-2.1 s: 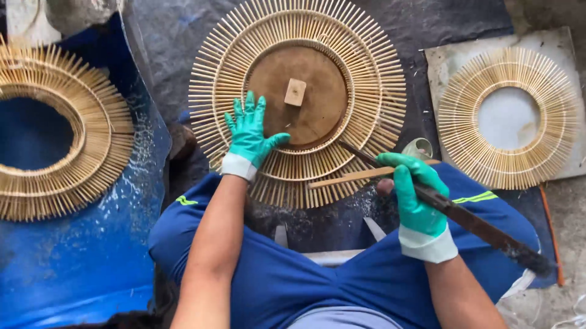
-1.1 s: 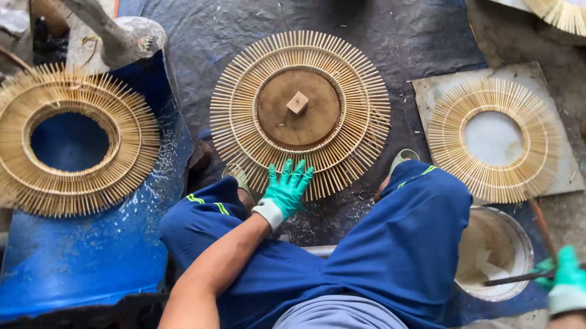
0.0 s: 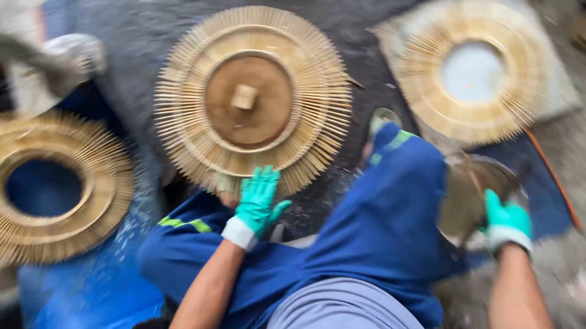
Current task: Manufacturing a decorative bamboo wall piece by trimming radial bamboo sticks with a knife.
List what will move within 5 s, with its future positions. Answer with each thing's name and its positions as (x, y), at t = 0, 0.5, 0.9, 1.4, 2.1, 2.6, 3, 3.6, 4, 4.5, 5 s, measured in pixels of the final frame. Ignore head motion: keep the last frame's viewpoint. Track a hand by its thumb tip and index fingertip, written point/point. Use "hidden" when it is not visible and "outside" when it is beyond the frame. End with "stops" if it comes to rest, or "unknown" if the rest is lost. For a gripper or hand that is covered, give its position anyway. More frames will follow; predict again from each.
large bamboo sunburst ring: (252, 102) (254, 110) (240, 97) (254, 100) (156, 23) (270, 109) (261, 113) (252, 103) (246, 92) (247, 112) (238, 101)
round brown wooden disc: (248, 101) (259, 109) (248, 103) (253, 107) (253, 107) (253, 107) (253, 107) (249, 105) (243, 94) (241, 110) (233, 99)
long dark knife: (499, 203) (499, 193) (499, 185) stops
left hand: (286, 203)/(272, 169) (213, 156)/(211, 150) (200, 146)/(194, 137) (256, 184)/(256, 158) outside (189, 156)/(187, 153) (188, 158)/(182, 155) (241, 151)/(209, 112) (241, 150)/(209, 112) (252, 158)/(215, 125) (247, 120)/(216, 90)

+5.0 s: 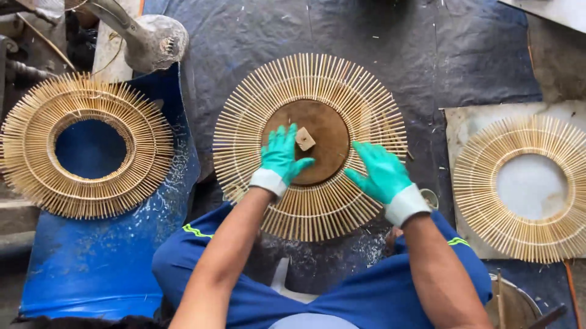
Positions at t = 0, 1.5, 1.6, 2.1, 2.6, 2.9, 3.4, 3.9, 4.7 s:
large bamboo sunburst ring: (309, 146) (302, 129) (305, 140) (309, 148) (316, 152) (317, 152) (318, 151) (316, 149) (308, 160)
round brown wooden disc: (306, 143) (306, 126) (306, 135) (306, 146) (314, 149) (314, 150) (314, 149) (311, 146) (304, 157)
left hand: (310, 163)/(291, 126) (187, 135)/(199, 131) (190, 148)/(201, 145) (212, 161)/(224, 161) (220, 164)/(234, 163) (220, 165)/(236, 164) (221, 163)/(236, 161) (221, 159)/(232, 158) (212, 171)/(229, 168)
right hand: (347, 174)/(357, 144) (422, 129)/(416, 128) (413, 133)/(410, 132) (407, 144)/(406, 143) (414, 144)/(415, 143) (414, 147)/(415, 146) (415, 146)/(417, 145) (413, 143)/(414, 142) (403, 151)/(402, 151)

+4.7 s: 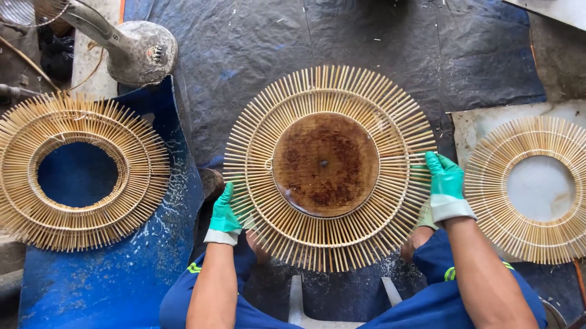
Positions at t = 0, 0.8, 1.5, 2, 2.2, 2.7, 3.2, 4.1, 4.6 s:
large bamboo sunburst ring: (329, 167) (335, 159) (338, 159) (337, 157) (334, 154) (334, 154) (329, 152) (333, 147) (327, 150)
round brown wooden disc: (325, 164) (333, 158) (336, 156) (336, 151) (335, 151) (335, 151) (329, 148) (333, 147) (328, 151)
long dark knife: hidden hidden outside outside (519, 162) (559, 198) (477, 157) (466, 159) (510, 246)
thin bamboo measuring stick: hidden hidden outside outside (515, 197) (416, 171) (453, 177) (456, 182) (485, 223)
left hand: (229, 184)/(246, 179) (332, 185)/(309, 149) (345, 195)/(334, 153) (336, 191)/(332, 162) (362, 198)/(348, 155) (343, 184)/(344, 182) (341, 196)/(318, 155) (338, 183)/(319, 140) (344, 186)/(325, 143)
right hand: (429, 155)/(426, 154) (578, 232)/(585, 225) outside outside (513, 202)/(521, 195) (466, 190)/(484, 157) (459, 182)/(466, 181) (459, 184)/(469, 184) (484, 246)/(490, 223)

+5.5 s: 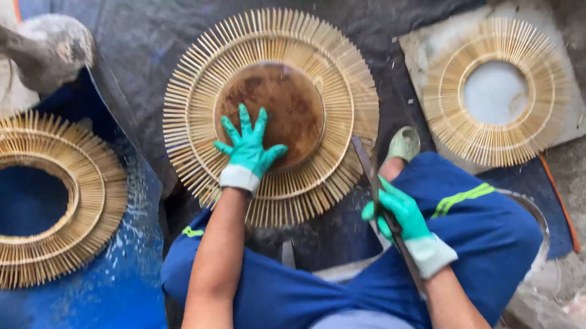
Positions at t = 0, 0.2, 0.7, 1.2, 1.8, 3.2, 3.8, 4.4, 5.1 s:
large bamboo sunburst ring: (271, 117) (266, 114) (268, 113) (266, 107) (269, 102) (263, 106) (270, 94) (270, 114) (269, 111)
round brown wooden disc: (269, 116) (265, 112) (267, 111) (265, 105) (267, 101) (262, 105) (269, 93) (267, 112) (266, 110)
long dark knife: (389, 218) (379, 210) (436, 104) (413, 164) (381, 205) (375, 216) (379, 183) (379, 208) (443, 87)
thin bamboo measuring stick: (375, 196) (371, 194) (408, 117) (392, 134) (364, 184) (359, 203) (370, 170) (370, 191) (412, 110)
right hand: (382, 189)/(369, 181) (376, 185)/(366, 185) (409, 112)/(452, 82) (408, 142)/(407, 130) (377, 182)/(373, 168) (371, 187)/(368, 175) (377, 171)/(368, 169) (376, 176)/(365, 174) (412, 107)/(432, 104)

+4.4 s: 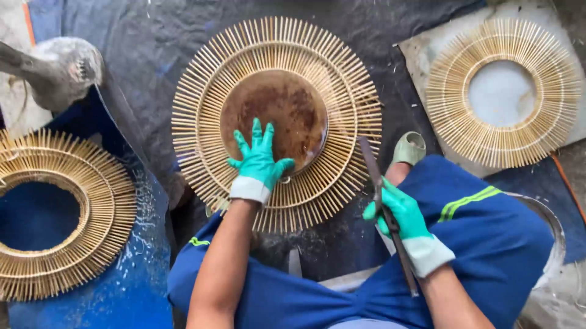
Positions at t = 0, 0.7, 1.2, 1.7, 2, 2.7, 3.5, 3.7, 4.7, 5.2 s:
large bamboo sunburst ring: (277, 124) (276, 121) (278, 112) (274, 124) (271, 117) (274, 118) (282, 117) (283, 119) (277, 120) (276, 114)
round brown wooden disc: (274, 122) (273, 121) (276, 111) (274, 122) (272, 114) (272, 117) (279, 116) (280, 118) (275, 117) (275, 111)
long dark knife: (388, 217) (450, 94) (427, 107) (388, 227) (401, 208) (423, 111) (426, 120) (426, 127) (448, 194) (435, 194)
thin bamboo measuring stick: (379, 199) (419, 117) (406, 120) (374, 198) (375, 181) (403, 124) (410, 129) (409, 135) (334, 179) (331, 183)
left hand: (295, 158)/(270, 115) (293, 164)/(263, 122) (297, 158)/(265, 115) (294, 160)/(262, 117) (286, 158)/(265, 116) (288, 164)/(259, 122) (289, 159)/(258, 121) (289, 160)/(260, 120) (289, 155)/(253, 118) (286, 161)/(255, 122)
right hand: (384, 184)/(373, 182) (419, 114)/(439, 111) (407, 119)/(421, 115) (382, 197)/(372, 196) (397, 185)/(392, 180) (401, 120)/(419, 118) (407, 127)/(419, 124) (407, 132)/(417, 131) (376, 175)/(367, 166) (371, 180)/(365, 170)

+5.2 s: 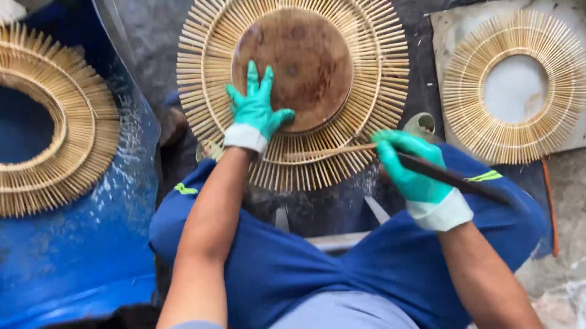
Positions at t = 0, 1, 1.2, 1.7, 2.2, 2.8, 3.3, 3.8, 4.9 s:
large bamboo sunburst ring: (293, 73) (289, 77) (289, 72) (288, 64) (290, 81) (289, 84) (285, 91) (285, 81) (291, 77)
round brown wooden disc: (292, 70) (289, 74) (290, 69) (288, 61) (292, 78) (289, 81) (286, 89) (287, 77) (291, 75)
long dark knife: (449, 177) (434, 177) (432, 181) (420, 182) (438, 195) (427, 172) (424, 182) (469, 105) (512, 89)
thin bamboo measuring stick: (343, 150) (341, 153) (344, 166) (328, 160) (336, 170) (347, 159) (351, 164) (426, 120) (401, 108)
right hand: (386, 154)/(381, 143) (384, 151)/(379, 140) (379, 151)/(373, 138) (364, 153)/(361, 142) (367, 159)/(362, 149) (375, 155)/(369, 145) (375, 157)/(371, 149) (430, 119)/(441, 124) (440, 103)/(436, 108)

